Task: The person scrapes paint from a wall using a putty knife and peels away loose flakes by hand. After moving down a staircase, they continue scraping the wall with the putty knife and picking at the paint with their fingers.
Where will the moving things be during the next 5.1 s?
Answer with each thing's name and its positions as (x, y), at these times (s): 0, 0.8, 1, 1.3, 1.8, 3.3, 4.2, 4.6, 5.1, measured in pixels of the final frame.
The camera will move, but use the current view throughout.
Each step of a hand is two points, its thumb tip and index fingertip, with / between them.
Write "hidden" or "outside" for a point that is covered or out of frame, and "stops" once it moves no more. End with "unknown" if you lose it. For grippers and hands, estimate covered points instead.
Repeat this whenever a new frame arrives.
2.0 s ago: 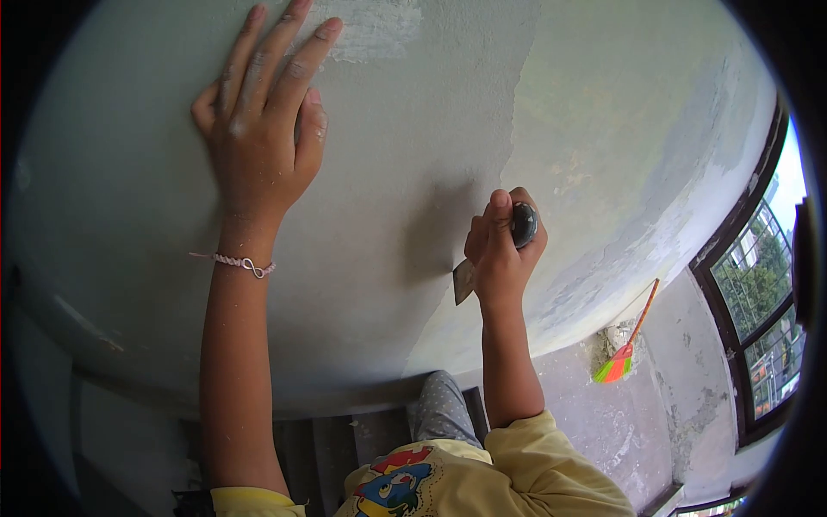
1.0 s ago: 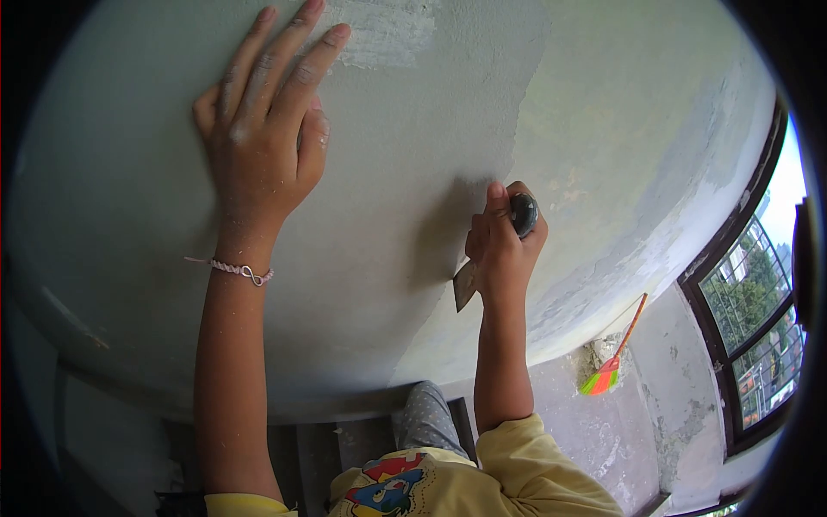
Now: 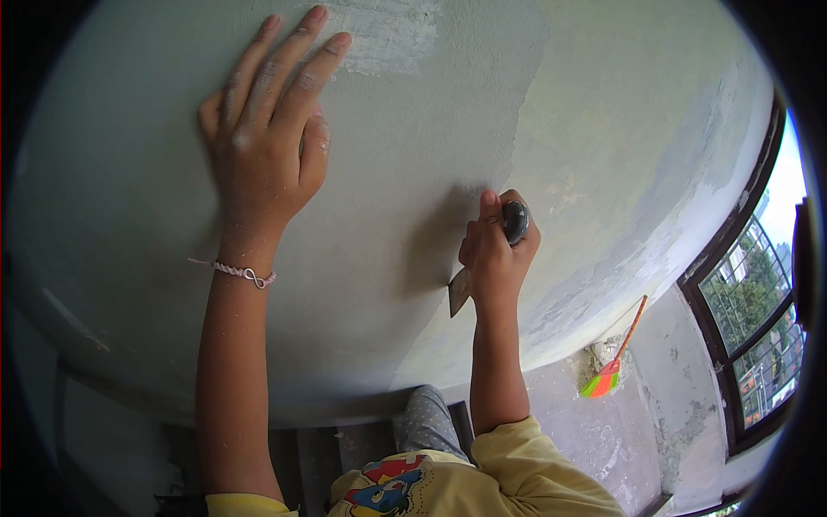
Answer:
putty knife with black handle: (465, 283) (471, 271) (473, 267) (483, 255) (499, 226) (528, 161) (657, 99) (597, 230) (582, 215)
left hand: (298, 104)/(351, 41) (300, 105)/(353, 44) (300, 104)/(353, 44) (300, 106)/(354, 44) (300, 104)/(350, 43) (304, 104)/(351, 46) (298, 111)/(345, 48) (294, 115)/(340, 50) (285, 109)/(333, 44)
right hand: (487, 188)/(487, 230) (489, 169)/(491, 211) (494, 160)/(497, 204) (503, 137)/(507, 184) (512, 96)/(514, 141) (528, 20)/(543, 70) unknown

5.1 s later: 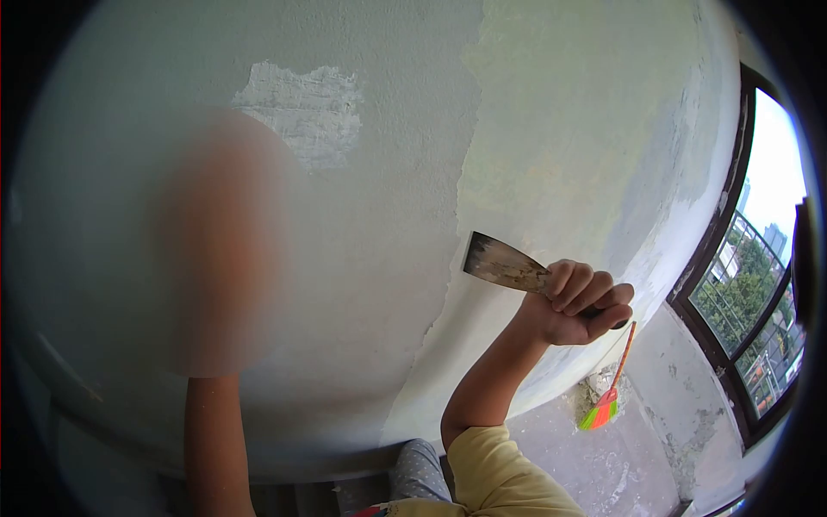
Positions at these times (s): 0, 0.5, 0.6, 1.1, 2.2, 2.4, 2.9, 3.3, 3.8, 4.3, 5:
putty knife with black handle: (538, 279) (569, 294) (527, 272) (538, 277) (550, 281) (533, 272) (524, 262) (530, 256) (530, 265) (529, 273) (532, 281)
right hand: (638, 316)/(603, 311) (648, 323)/(616, 324) (631, 300)/(602, 304) (633, 303)/(605, 305) (629, 301)/(597, 305) (626, 295)/(594, 301) (621, 285)/(590, 291) (628, 276)/(598, 284) (623, 282)/(593, 292) (618, 296)/(588, 302) (505, 250)/(503, 268)

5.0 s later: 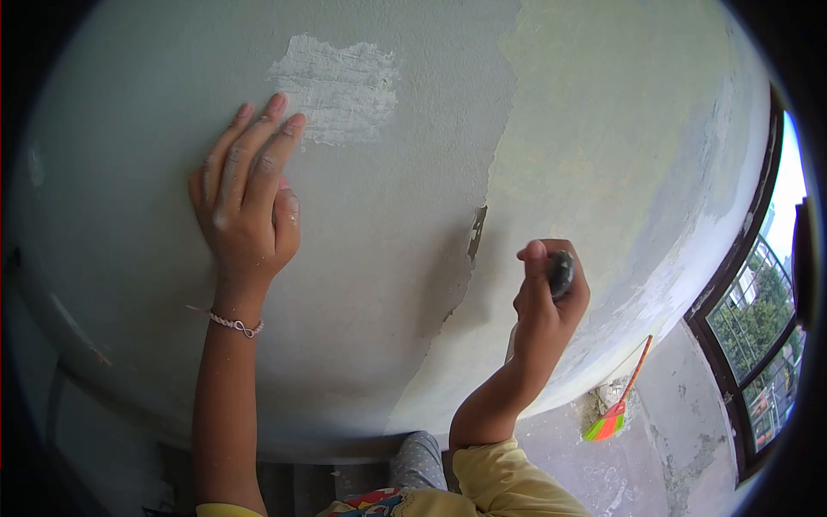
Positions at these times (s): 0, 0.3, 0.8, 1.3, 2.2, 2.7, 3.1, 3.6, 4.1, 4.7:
putty knife with black handle: (556, 277) (505, 232) (517, 235) (531, 313) (555, 320) (546, 305) (553, 310) (576, 324) (521, 354) (493, 291)
left hand: (267, 176)/(294, 122) (266, 177)/(297, 122) (267, 176)/(298, 123) (274, 175)/(301, 122) (302, 309)/(278, 265) (291, 321)/(277, 284) stops
right hand: (531, 242)/(528, 261) (479, 213)/(492, 232) (497, 212)/(502, 227) (519, 279)/(519, 298) (640, 335)/(610, 344) (631, 313)/(602, 326) (636, 325)/(607, 339) (647, 339)/(620, 351) (546, 302)/(542, 318) (477, 263)/(482, 273)

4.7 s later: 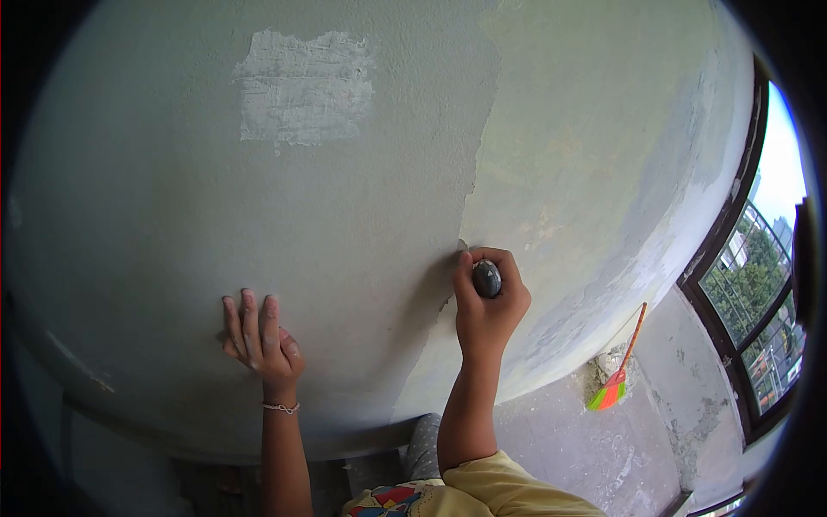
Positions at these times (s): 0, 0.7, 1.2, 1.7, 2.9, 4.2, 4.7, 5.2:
putty knife with black handle: (486, 279) (553, 340) (538, 312) (538, 304) (568, 322) (541, 320) (532, 312) (539, 317)
right hand: (467, 252)/(473, 262) (636, 354)/(603, 364) (617, 320)/(591, 333) (614, 305)/(591, 322) (629, 326)/(603, 343) (615, 329)/(587, 344) (604, 321)/(575, 338) (613, 329)/(586, 345)

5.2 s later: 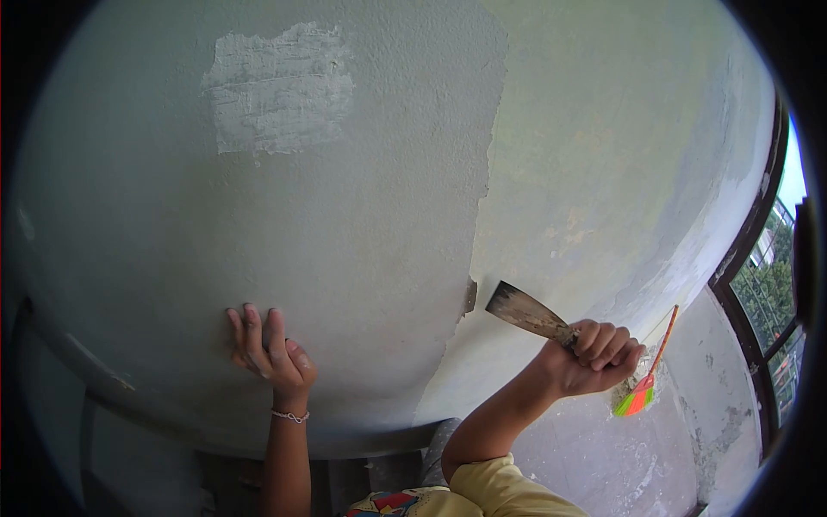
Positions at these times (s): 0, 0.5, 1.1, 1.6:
putty knife with black handle: (563, 333) (549, 327) (579, 358) (492, 319)
right hand: (644, 349)/(613, 366) (636, 342)/(601, 362) (658, 369)/(626, 386) (466, 297)/(479, 303)

